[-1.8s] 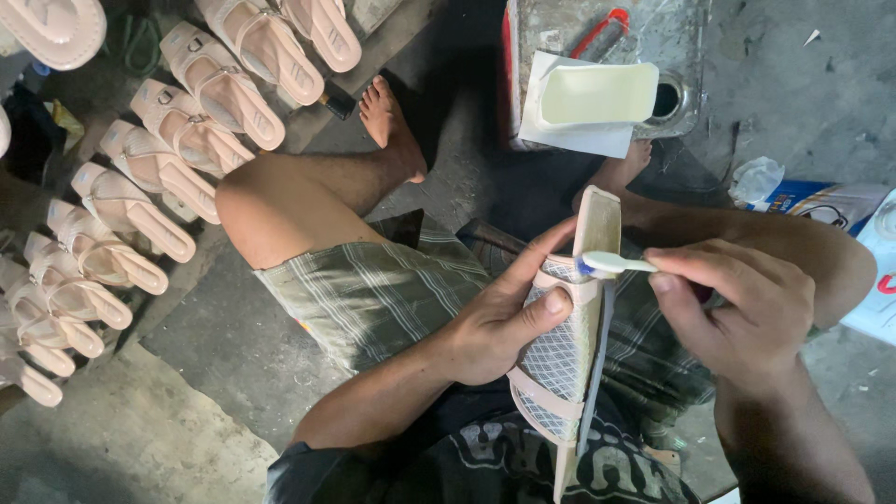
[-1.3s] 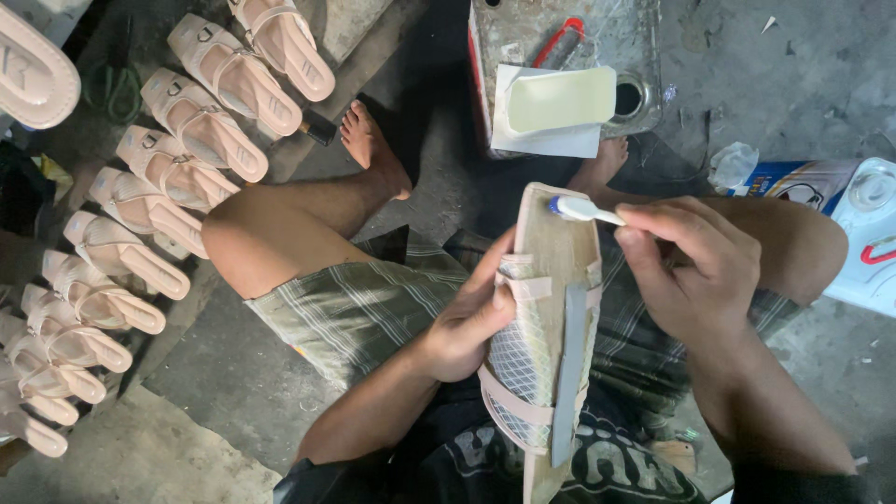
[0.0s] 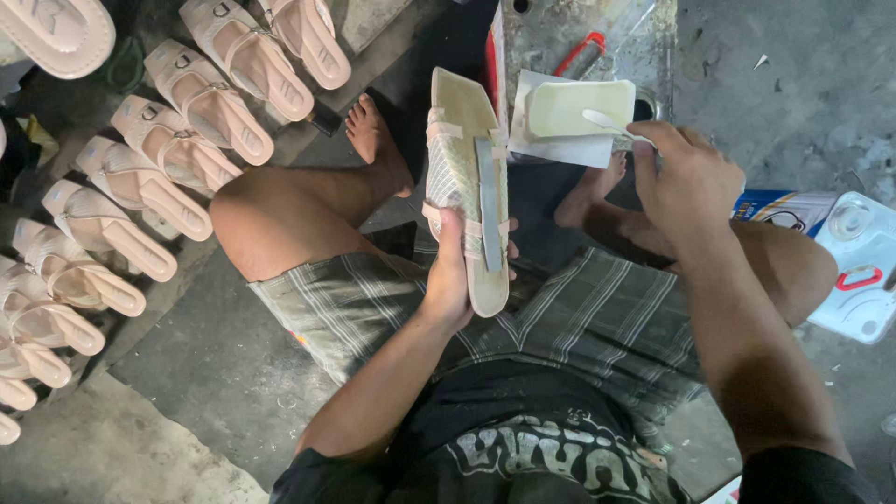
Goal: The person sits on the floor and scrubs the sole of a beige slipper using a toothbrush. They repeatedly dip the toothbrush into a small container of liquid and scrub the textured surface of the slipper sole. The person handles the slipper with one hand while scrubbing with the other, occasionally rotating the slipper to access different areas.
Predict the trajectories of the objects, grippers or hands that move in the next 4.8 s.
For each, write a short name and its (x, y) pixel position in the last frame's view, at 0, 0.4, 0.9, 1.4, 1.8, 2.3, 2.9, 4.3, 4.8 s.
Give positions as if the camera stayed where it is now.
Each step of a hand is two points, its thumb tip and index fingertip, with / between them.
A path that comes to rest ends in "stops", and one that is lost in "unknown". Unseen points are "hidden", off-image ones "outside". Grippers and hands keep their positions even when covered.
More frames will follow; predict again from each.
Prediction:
white and blue toothbrush: (626, 133) (653, 169) (634, 202) (621, 242) (607, 270) (592, 292) (599, 290) (600, 301) (599, 381)
beige mesh-strap slipper: (468, 193) (496, 203) (569, 233) (564, 216) (549, 198) (530, 188) (534, 187) (529, 193) (498, 196)
left hand: (441, 213)/(505, 209) (464, 221)/(526, 228) (531, 271)/(574, 288) (531, 263)/(569, 288) (523, 259)/(572, 295) (504, 254)/(566, 275) (513, 254)/(558, 294) (511, 249)/(559, 273) (489, 233)/(548, 226)
right hand: (632, 133)/(629, 121) (669, 169)/(663, 159) (640, 211)/(647, 195) (626, 243)/(635, 232) (611, 270)/(620, 264) (598, 286)/(608, 282) (609, 290)/(618, 282) (615, 304)/(620, 291) (569, 300)/(602, 296)

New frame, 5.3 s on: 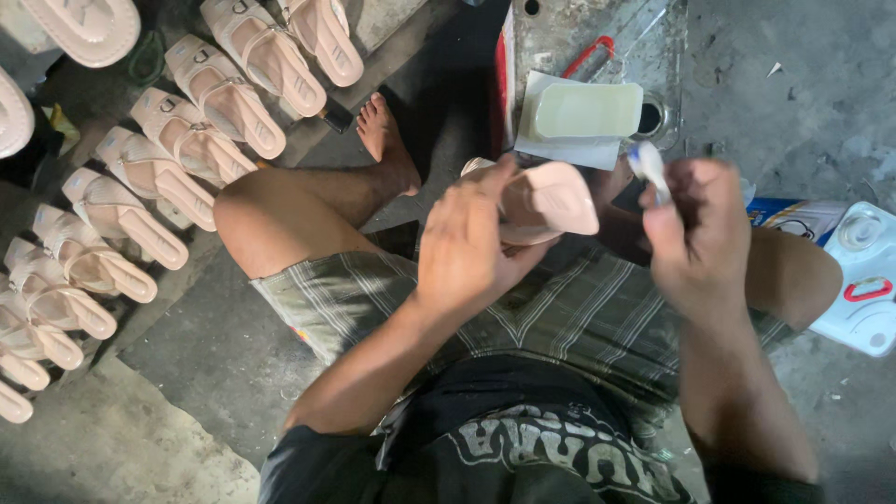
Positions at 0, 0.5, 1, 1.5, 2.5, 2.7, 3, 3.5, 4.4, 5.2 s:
white and blue toothbrush: (661, 189) (637, 129) (585, 292) (587, 291) (627, 242) (627, 242) (627, 248) (744, 230) (618, 255) (608, 265)
beige mesh-strap slipper: (532, 203) (498, 212) (523, 207) (531, 212) (568, 295) (566, 306) (558, 319) (547, 308) (549, 289) (559, 301)
left hand: (551, 238)/(507, 154) (513, 247)/(472, 194) (531, 281)/(527, 270) (541, 275)/(539, 256) (567, 320)/(567, 224) (568, 320)/(563, 213) (564, 308)/(555, 191) (507, 226)/(527, 186) (540, 279)/(560, 258) (545, 286)/(569, 261)
right hand: (658, 200)/(671, 183) (647, 131)/(644, 126) (595, 300)/(587, 283) (594, 300)/(594, 284) (634, 246)/(642, 231) (638, 246)/(644, 236) (642, 244)/(651, 238) (744, 238)/(724, 230) (626, 263)/(626, 249) (613, 265)/(624, 254)

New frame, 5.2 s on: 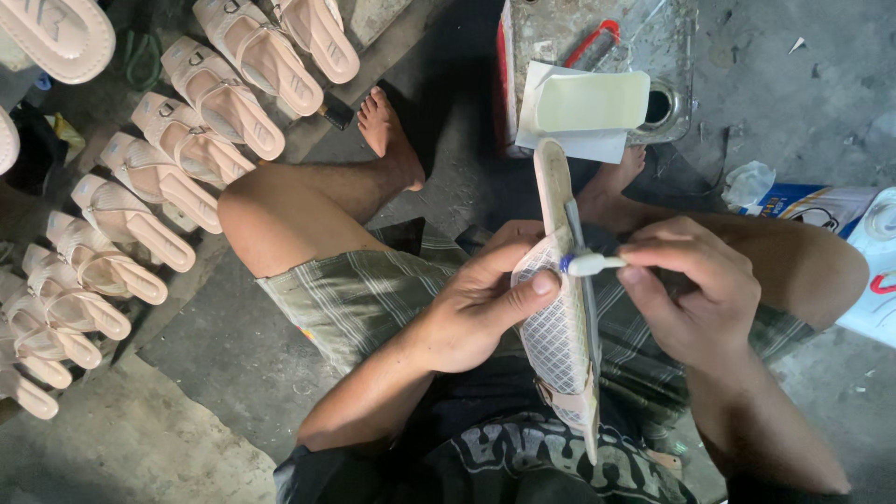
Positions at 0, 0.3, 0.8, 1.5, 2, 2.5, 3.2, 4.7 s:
white and blue toothbrush: (616, 262) (621, 289) (635, 129) (630, 239) (600, 263) (605, 306) (616, 313) (665, 51)
beige mesh-strap slipper: (564, 301) (557, 296) (549, 320) (526, 250) (546, 269) (535, 254) (536, 257) (591, 138)
left hand: (549, 286)/(574, 259) (541, 280)/(566, 256) (512, 252)/(547, 248) (499, 223)/(521, 220) (531, 250)/(549, 237) (515, 226)/(540, 219) (518, 231)/(542, 227) (561, 252)/(514, 131)
right hand: (622, 262)/(633, 250) (631, 286)/(637, 272) (651, 142)/(653, 131) (641, 248)/(639, 229) (607, 267)/(614, 255) (606, 304)/(615, 294) (625, 315)/(632, 300) (602, 116)/(596, 80)

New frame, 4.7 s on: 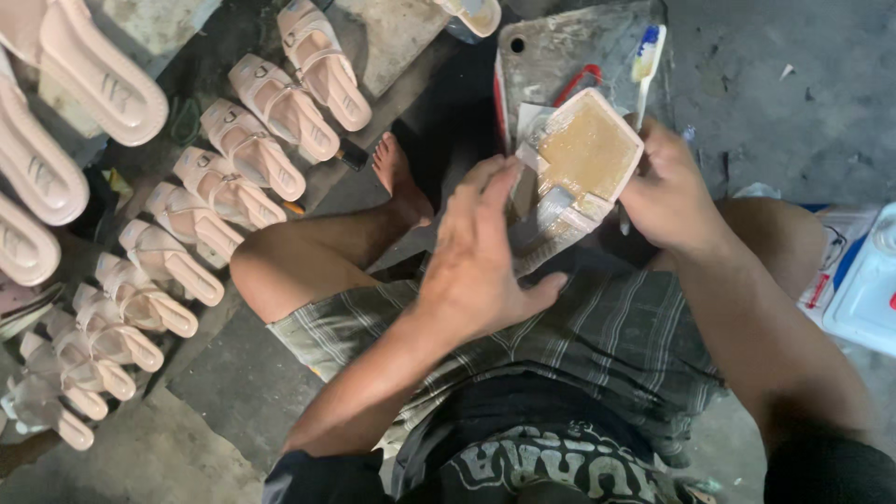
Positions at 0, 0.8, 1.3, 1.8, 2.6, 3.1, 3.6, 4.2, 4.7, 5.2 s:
white and blue toothbrush: (643, 101) (754, 137) (772, 123) (792, 138) (561, 264) (588, 296) (564, 165) (546, 286) (538, 288) (533, 317)
beige mesh-strap slipper: (574, 175) outside outside (394, 32) stops
beige mesh-strap slipper: (323, 64) (323, 64) (323, 64) (332, 61) (476, 162) (474, 247) (446, 262) (488, 252) (492, 258) (490, 271)
left hand: (553, 278)/(504, 169) (434, 10)/(348, 15) (439, 4)/(364, 17) (391, 83)/(348, 62) (487, 284)/(470, 248) (408, 223)/(441, 171) (465, 298)/(409, 226) (510, 318)/(465, 276) (508, 326)/(475, 293) (503, 341)/(458, 285)
right hand: (589, 156)/(583, 125) (702, 168)/(713, 164) (717, 163)/(730, 158) (733, 178)/(745, 168) (507, 278)/(532, 276) (563, 305)/(571, 301) (573, 170)/(565, 153) (565, 306)/(556, 287) (556, 303)/(548, 288) (552, 320)/(541, 307)

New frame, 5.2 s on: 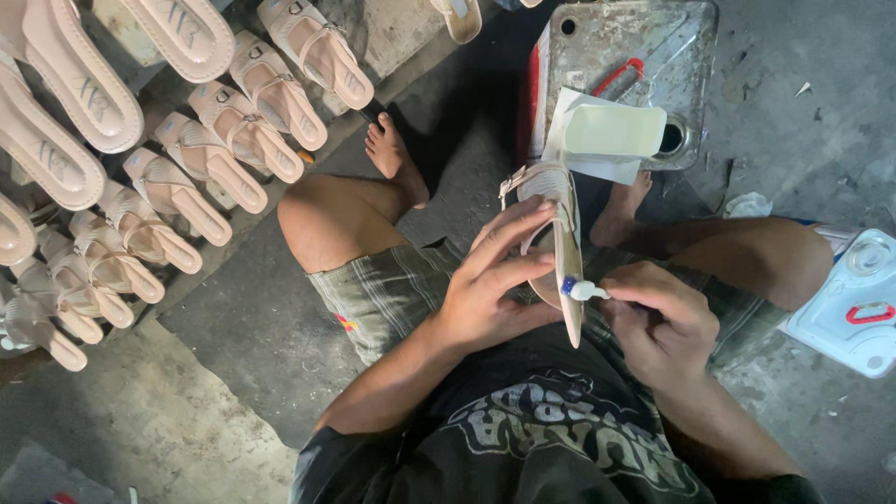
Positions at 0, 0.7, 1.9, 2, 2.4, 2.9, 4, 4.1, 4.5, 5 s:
white and blue toothbrush: (599, 293) (616, 308) (668, 181) (657, 157) (664, 164) (617, 249) (626, 282) (629, 253) (611, 218) (650, 306)
beige mesh-strap slipper: (554, 245) (567, 271) (543, 300) (538, 289) (524, 281) (564, 321) (564, 331) (567, 335) (550, 320) (509, 215)
left hand: (573, 314)/(552, 257) (579, 342)/(552, 233) (493, 216)/(552, 217) (488, 216)/(540, 226) (484, 219)/(519, 212) (550, 281)/(565, 216) (551, 288)/(570, 224) (551, 294)/(574, 229) (505, 262)/(534, 205) (425, 183)/(458, 131)
right hand: (615, 297)/(611, 284) (623, 302)/(631, 293) (672, 187)/(671, 174) (669, 163)/(670, 148) (675, 170)/(675, 167) (625, 258)/(629, 246) (635, 271)/(641, 262) (638, 251)/(642, 240) (622, 236)/(622, 223) (592, 328)/(585, 297)

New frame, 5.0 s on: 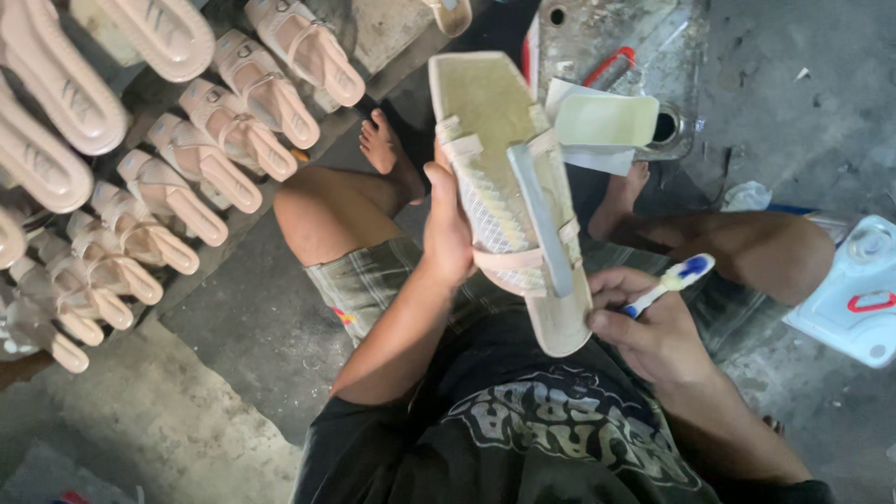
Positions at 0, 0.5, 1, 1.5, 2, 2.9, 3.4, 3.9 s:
white and blue toothbrush: (654, 294) (607, 260) (649, 138) (637, 213) (651, 230) (658, 200) (650, 128) (657, 210)
beige mesh-strap slipper: (511, 203) (521, 156) (511, 190) (572, 214) (587, 222) (586, 225) (524, 193) (535, 191)
left hand: (426, 171)/(460, 119) (490, 193)/(565, 186) (478, 203)/(543, 220) (533, 244)/(581, 256) (546, 256)/(590, 276) (540, 266)/(587, 291) (503, 206)/(551, 210) (517, 222)/(560, 221)
right hand: (596, 317)/(588, 287) (574, 265)/(569, 237) (660, 150)/(655, 138) (647, 222)/(651, 207) (661, 226)/(670, 217) (666, 205)/(673, 192) (655, 131)/(654, 119) (665, 216)/(661, 199)

